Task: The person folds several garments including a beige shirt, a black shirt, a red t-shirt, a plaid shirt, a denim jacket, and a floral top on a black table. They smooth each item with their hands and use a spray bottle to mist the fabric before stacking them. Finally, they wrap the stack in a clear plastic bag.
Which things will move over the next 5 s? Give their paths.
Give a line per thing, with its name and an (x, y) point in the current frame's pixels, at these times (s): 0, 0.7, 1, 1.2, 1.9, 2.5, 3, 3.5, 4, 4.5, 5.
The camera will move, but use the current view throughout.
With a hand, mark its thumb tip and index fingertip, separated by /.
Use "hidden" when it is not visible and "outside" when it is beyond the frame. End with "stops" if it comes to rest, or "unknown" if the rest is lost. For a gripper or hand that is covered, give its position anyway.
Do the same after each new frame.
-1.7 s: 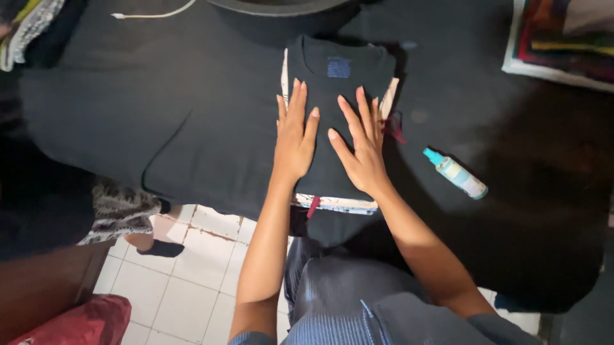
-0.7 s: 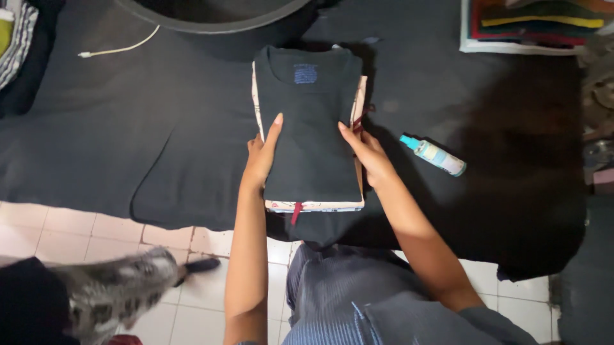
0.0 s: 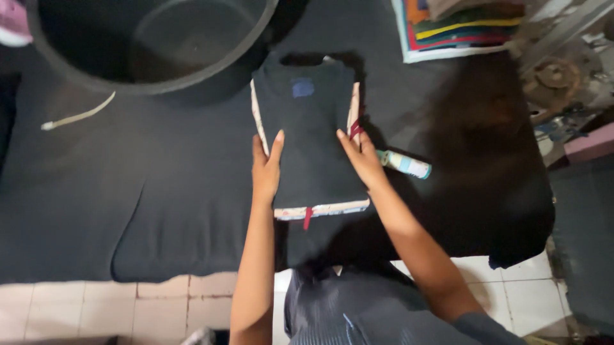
stack of folded clothes topped by a black shirt: (311, 137) (351, 120) stops
left hand: (280, 134)/(257, 131) outside outside outside outside outside outside outside outside outside outside
right hand: (341, 136)/(347, 128) outside outside outside outside outside outside outside outside outside outside

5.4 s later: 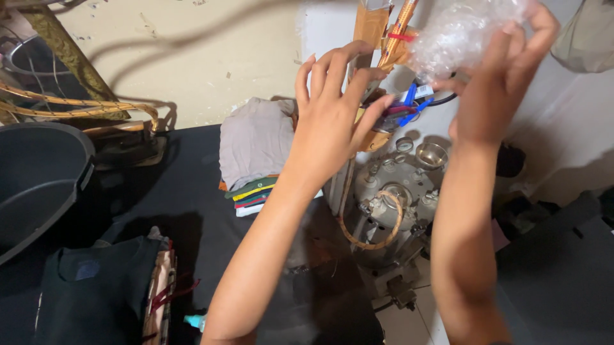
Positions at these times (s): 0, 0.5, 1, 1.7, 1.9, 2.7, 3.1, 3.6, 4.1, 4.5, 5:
clear plastic bag: (462, 36) (501, 58) (500, 110) (322, 240) (270, 282) outside outside outside outside outside outside
left hand: (387, 102)/(379, 78) (398, 85)/(406, 56) (431, 91)/(437, 76) (282, 258)/(283, 234) (256, 288)/(260, 270) outside outside outside outside outside outside
right hand: (510, 38)/(522, 14) (537, 72)/(564, 46) (545, 128)/(562, 102) (337, 240)/(352, 231) (290, 291)/(301, 260) (233, 302)/(238, 278) outside/(223, 340) outside outside outside outside/(264, 342)

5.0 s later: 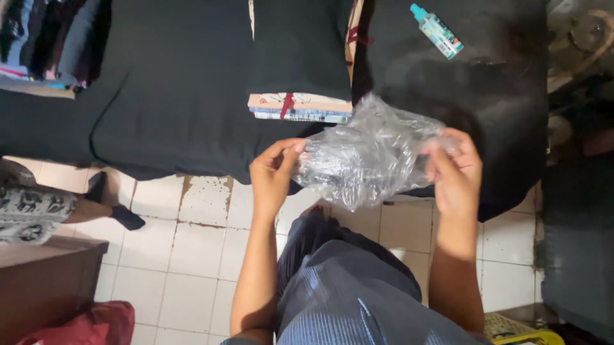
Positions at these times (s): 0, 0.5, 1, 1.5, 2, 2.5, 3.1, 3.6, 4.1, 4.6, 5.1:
clear plastic bag: (366, 155) (361, 141) (356, 147) (363, 180) (366, 177) (358, 169) (344, 167) (354, 179) (346, 180) (355, 178) (369, 174)
left hand: (303, 147)/(306, 143) (267, 139)/(284, 128) (262, 162)/(264, 143) (333, 170)/(332, 154) (321, 148)/(324, 155) (307, 146)/(314, 153) (315, 141)/(329, 149) (311, 197)/(301, 155) (282, 164)/(283, 159) (269, 158)/(267, 152) (265, 133)/(273, 135)
right hand: (434, 145)/(439, 133) (446, 135)/(445, 129) (456, 146)/(459, 133) (438, 158)/(434, 146) (445, 155)/(435, 155) (438, 150)/(435, 135) (399, 176)/(414, 152) (404, 159)/(408, 149) (427, 167)/(423, 159) (459, 160)/(453, 157) (486, 159)/(483, 162)

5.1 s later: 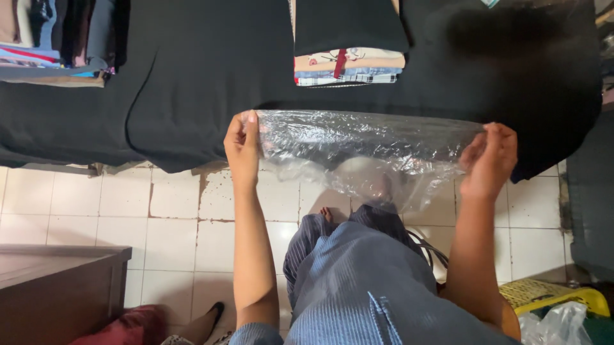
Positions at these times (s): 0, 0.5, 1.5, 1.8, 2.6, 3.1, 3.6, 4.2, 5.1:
clear plastic bag: (365, 151) (348, 132) (386, 115) (373, 117) (353, 125) (341, 163) (335, 191) (346, 189) (340, 181)
left hand: (252, 114)/(261, 116) (248, 94)/(246, 98) (290, 141)/(297, 140) (282, 133)/(279, 131) (258, 143)/(259, 148) (320, 162)/(318, 153) (335, 178)/(325, 160) (305, 149)/(305, 142) (297, 153)/(294, 145)
right hand: (490, 128)/(487, 131) (446, 81)/(443, 85) (477, 146)/(469, 148) (469, 140)/(459, 139) (460, 157)/(457, 153) (393, 146)/(399, 128) (379, 169)/(376, 161) (410, 180)/(410, 170) (407, 175)/(405, 168)

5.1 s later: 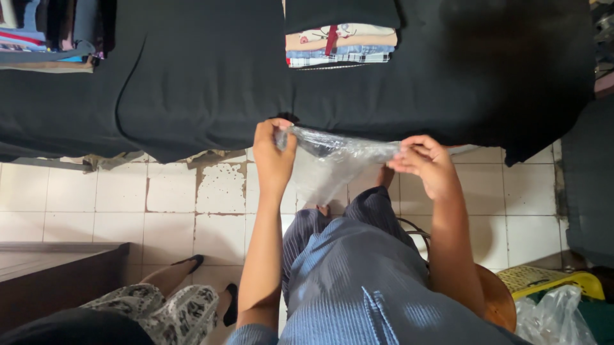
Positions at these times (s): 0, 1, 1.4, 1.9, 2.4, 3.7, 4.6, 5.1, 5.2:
clear plastic bag: (336, 161) (345, 143) (348, 140) (345, 142) (350, 137) (343, 158) (335, 144) stops
left hand: (289, 134)/(285, 125) (285, 117)/(286, 110) (300, 111)/(299, 106) (289, 104)/(289, 105) (290, 99)/(284, 104) (279, 83)/(273, 78) (272, 107)/(278, 98) (274, 98)/(273, 91) (273, 99)/(272, 93)
right hand: (406, 152)/(404, 145) (411, 114)/(408, 118) (411, 89)/(414, 97) (396, 100)/(403, 98) (392, 95)/(406, 96) (394, 76)/(399, 66) (388, 94)/(389, 88) (391, 80)/(393, 74) (391, 76)/(394, 70)

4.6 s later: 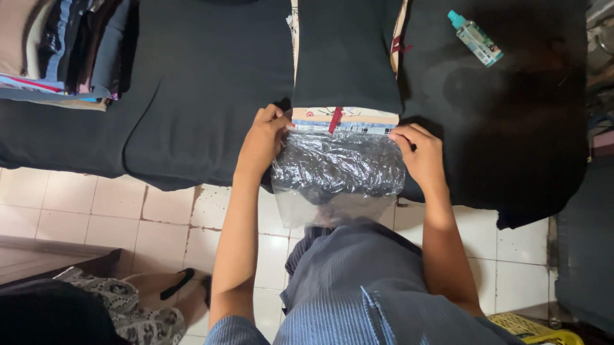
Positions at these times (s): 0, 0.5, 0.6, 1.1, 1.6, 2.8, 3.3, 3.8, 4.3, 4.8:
clear plastic bag: (338, 174) (335, 171) (335, 172) (333, 172) (333, 168) (339, 131) (328, 136) (357, 149) (372, 159) (359, 158)
left hand: (284, 131)/(291, 124) (288, 124)/(288, 117) (287, 125)/(287, 119) (280, 122)/(293, 105) (295, 124)/(305, 107) (313, 44)/(310, 40) (266, 85)/(271, 78) (301, 120)/(305, 114) (316, 115)/(315, 117) (309, 92)/(311, 86)
right hand: (392, 135)/(394, 131) (398, 123)/(399, 119) (397, 120)/(401, 115) (393, 118)/(394, 103) (399, 117)/(393, 105) (386, 51)/(386, 49) (399, 99)/(396, 90) (406, 120)/(405, 115) (424, 109)/(427, 100) (421, 95)/(423, 85)

